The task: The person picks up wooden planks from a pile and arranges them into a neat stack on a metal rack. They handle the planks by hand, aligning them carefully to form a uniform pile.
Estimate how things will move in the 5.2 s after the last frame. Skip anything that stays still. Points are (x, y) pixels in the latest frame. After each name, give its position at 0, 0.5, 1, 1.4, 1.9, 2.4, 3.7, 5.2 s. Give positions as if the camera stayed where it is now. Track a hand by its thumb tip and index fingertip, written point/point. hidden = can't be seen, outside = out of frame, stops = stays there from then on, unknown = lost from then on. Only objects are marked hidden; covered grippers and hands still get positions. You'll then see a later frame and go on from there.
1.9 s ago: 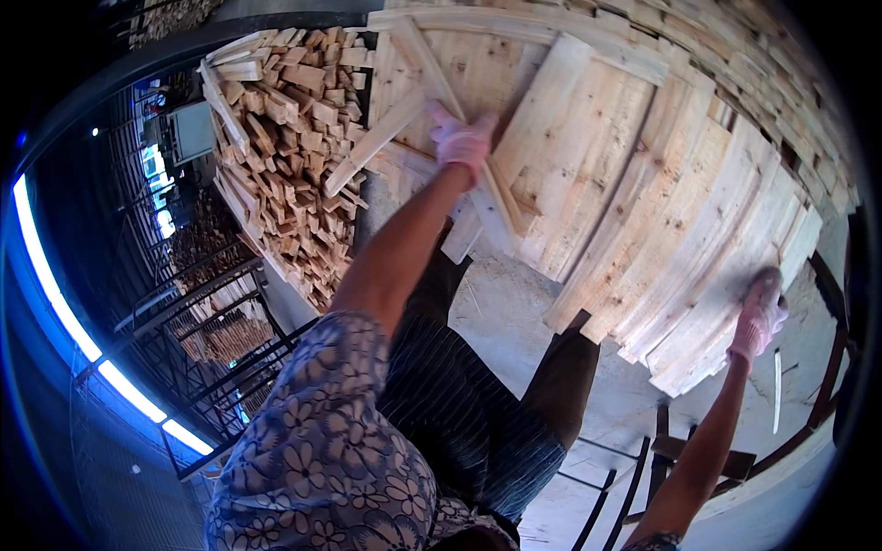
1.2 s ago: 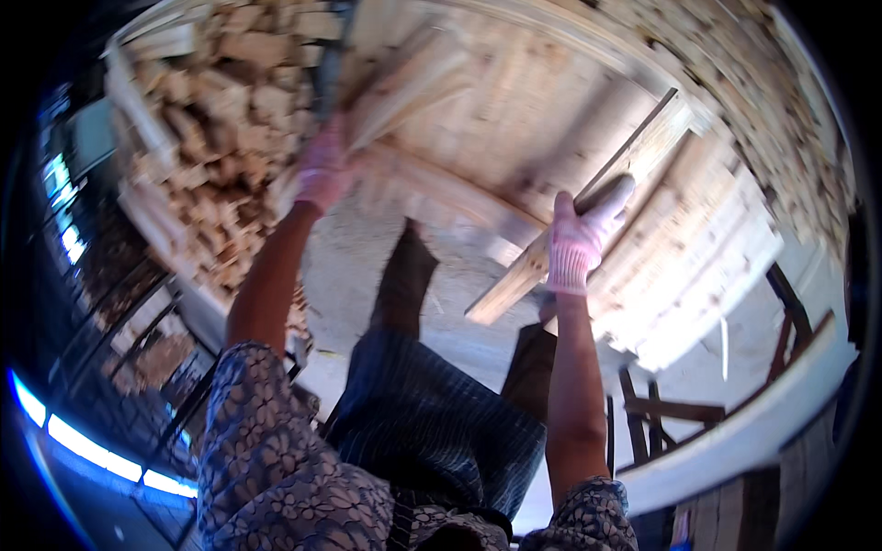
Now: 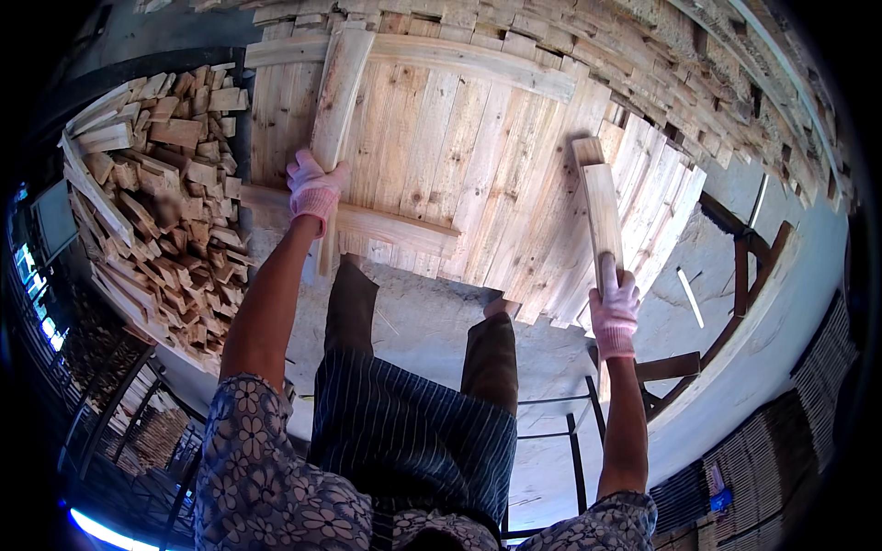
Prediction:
pair of narrow wooden slats: (333, 131) (336, 242) (485, 357) (516, 315) (504, 306) (504, 327) (545, 270) (545, 270)
pair of pale wooden planks: (602, 227) (598, 138) (601, 140) (603, 133) stops
left hand: (344, 168)/(303, 156) (366, 271)/(357, 254) (504, 368)/(504, 362) (531, 310)/(535, 300) (521, 307)/(523, 295) (550, 361)/(555, 346) (283, 202)/(286, 171) (106, 226)/(132, 243)
right hand: (599, 292)/(607, 253) (620, 159)/(578, 121) (621, 156)/(574, 121) (634, 182)/(644, 146) (651, 242)/(655, 243) (552, 382)/(550, 340) (403, 238)/(377, 208) (114, 215)/(135, 179)

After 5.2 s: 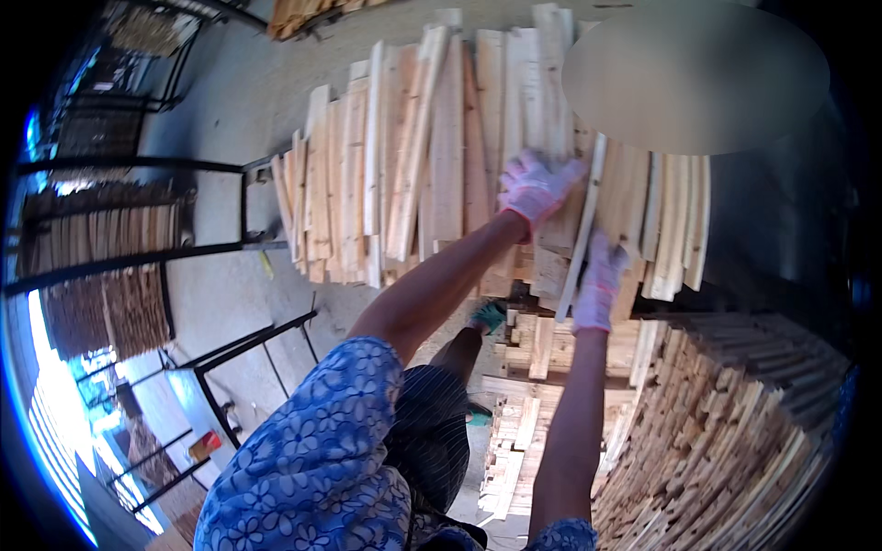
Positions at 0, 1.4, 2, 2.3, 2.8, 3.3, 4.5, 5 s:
bundle of mixed wooden planks: (595, 207) (496, 352) (565, 438) (556, 437) (568, 384) (565, 393) (569, 412) (547, 446)
left hand: (571, 165)/(514, 157) (487, 420)/(497, 401) (553, 441)/(559, 425) (542, 397)/(549, 380) (566, 333)/(579, 312) (553, 351)/(582, 336) (587, 313)/(590, 290) (578, 326)/(590, 312)
right hand: (595, 228)/(610, 237) (498, 409)/(534, 380) (563, 446)/(563, 456) (536, 462)/(536, 473) (561, 388)/(565, 398) (568, 385)/(579, 411) (558, 405)/(579, 425) (546, 448)/(565, 462)

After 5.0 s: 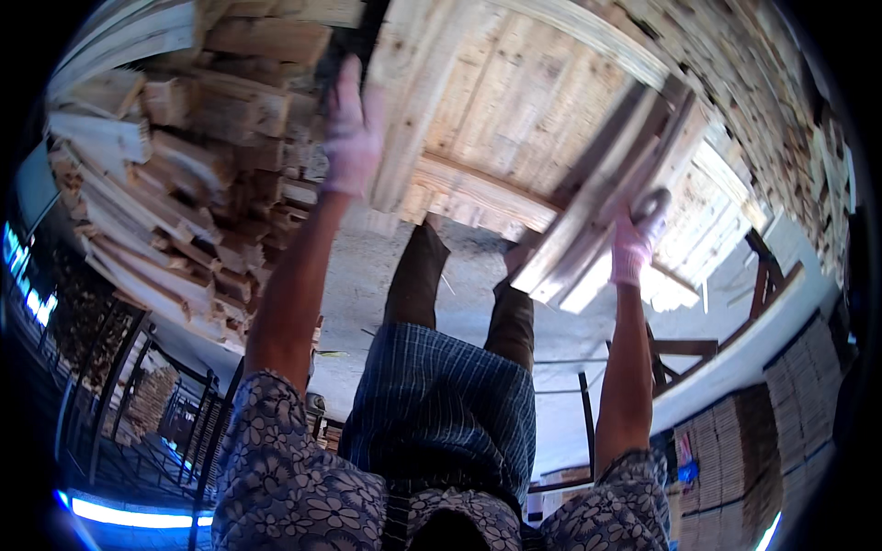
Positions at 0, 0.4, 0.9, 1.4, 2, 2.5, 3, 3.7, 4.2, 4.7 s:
bundle of mixed wooden planks: (620, 200) (486, 103) (428, 114) (428, 114) (443, 96) (457, 97) (451, 108) (463, 95) (460, 94) (448, 93)
left hand: (373, 101)/(358, 75) (332, 194)/(346, 192) (335, 196)/(347, 191) (342, 192)/(352, 186) (370, 204)/(335, 181) (410, 249)/(372, 222) (456, 227)/(438, 170) (398, 126)/(372, 88) (399, 112)/(378, 76) (408, 109)/(400, 73)
right hand: (619, 206)/(665, 192) (462, 119)/(519, 88) (498, 136)/(547, 98) (626, 196)/(664, 191) (552, 131)/(612, 111) (543, 119)/(602, 95) (508, 129)/(567, 99) (517, 107)/(574, 93) (500, 91)/(538, 72) (505, 86)/(542, 66)

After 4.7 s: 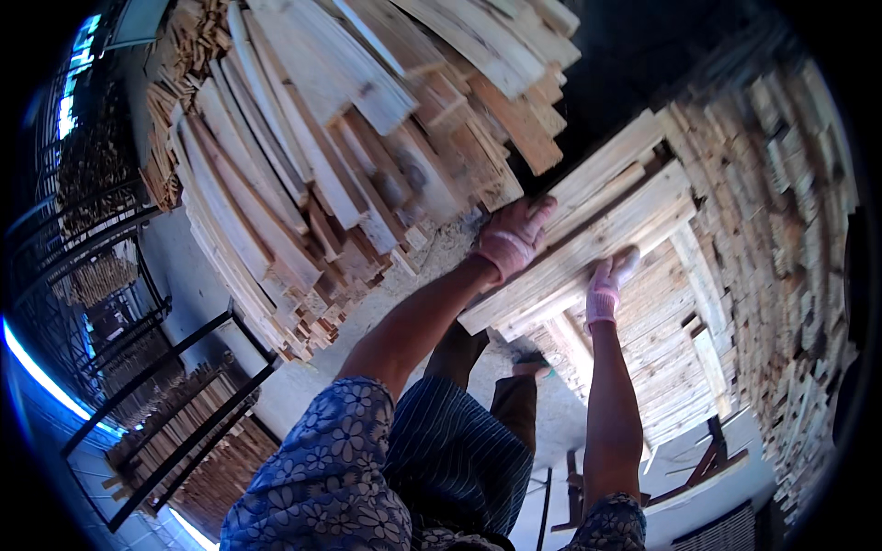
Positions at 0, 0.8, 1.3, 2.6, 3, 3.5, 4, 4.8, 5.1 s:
bundle of pale wooden planks: hidden outside (328, 19) (630, 415) (650, 381) (658, 375) (631, 341) (602, 306) (621, 335)
left hand: (545, 234)/(558, 207) (342, 72)/(313, 51) (324, 68)/(305, 51) (625, 411)/(625, 362) (631, 357)/(635, 321) (599, 267)/(614, 229) (594, 276)/(614, 233) (584, 173)/(552, 158) (565, 165)/(537, 145)
right hand: (611, 254)/(637, 249) outside outside/(455, 7) (619, 423)/(629, 402) (643, 388)/(659, 389) (650, 385)/(676, 394) (611, 340)/(656, 343) (582, 292)/(625, 312) (597, 318)/(639, 332)

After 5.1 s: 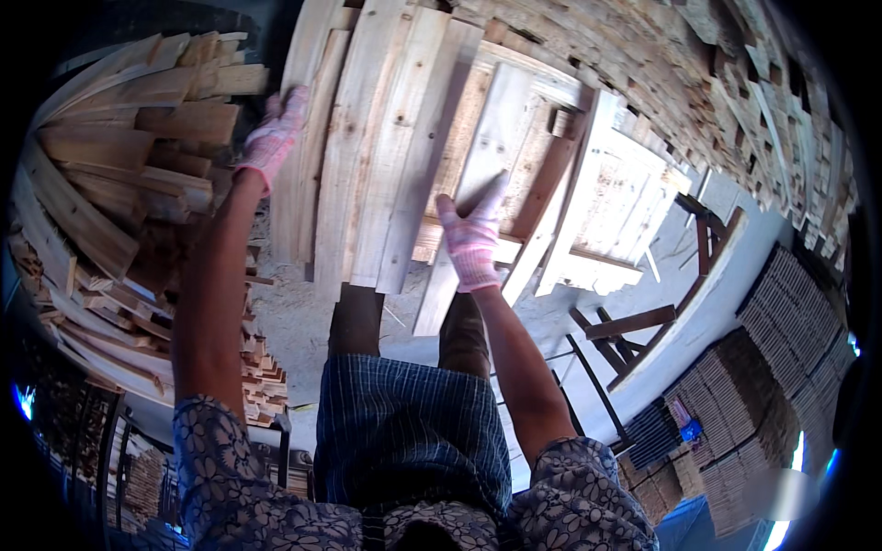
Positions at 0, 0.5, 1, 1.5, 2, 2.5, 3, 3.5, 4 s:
bundle of pale wooden planks: (475, 193) (581, 189) (455, 152) (420, 146) stops
bundle of tan wooden planks: (78, 237) (78, 237) (78, 237) (78, 237) (78, 237) (71, 212) (68, 262) (172, 320) (533, 248)
left hand: (293, 91)/(274, 95) (270, 60)/(256, 61) (294, 55)/(269, 61) (383, 194)/(374, 153) (362, 213)/(356, 183) (84, 207)/(84, 231) (104, 309)/(120, 275) (216, 403)/(229, 345) (516, 356)/(488, 312)
right hand: (439, 195)/(507, 173) (553, 171)/(602, 156) (441, 130)/(480, 105) (513, 191)/(548, 166) (446, 146)/(460, 103) (92, 231)/(104, 170) (147, 316)/(126, 250) (231, 372)/(238, 306) (545, 279)/(549, 235)

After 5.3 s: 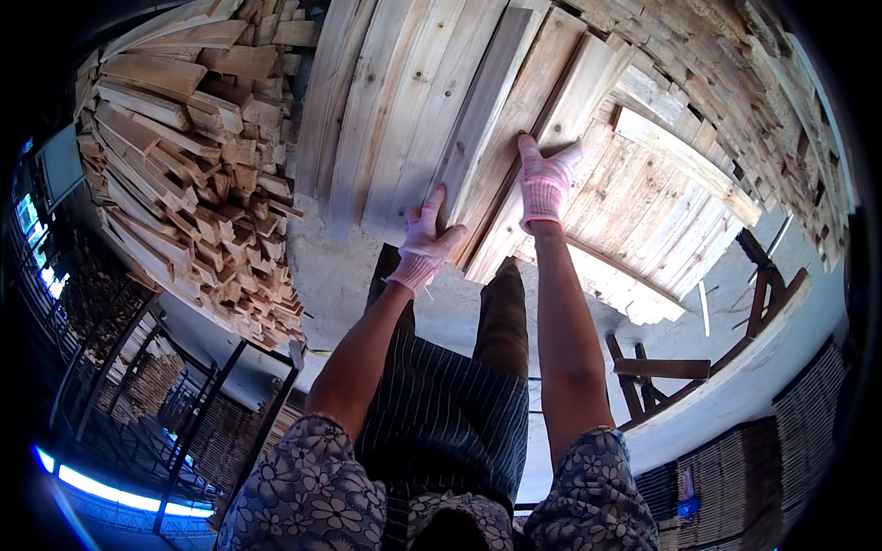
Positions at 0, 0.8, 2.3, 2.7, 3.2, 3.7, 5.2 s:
bundle of tan wooden planks: (521, 138) (612, 227) (570, 162) (559, 145) stops
bundle of brownish wooden planks: (171, 83) (171, 83) (171, 83) (171, 83) (172, 105) (232, 203) (613, 207)
left hand: (460, 229)/(435, 186) (558, 238)/(568, 208) (357, 74)/(322, 54) (170, 172)/(146, 173) (170, 154)/(151, 161) (216, 226)/(253, 195) (484, 162)/(460, 141)
right hand: (530, 139)/(572, 141) (622, 204)/(633, 200) (569, 131)/(616, 142) (314, 90)/(373, 3) (190, 145)/(206, 74) (272, 340)/(303, 269) (596, 236)/(618, 230)

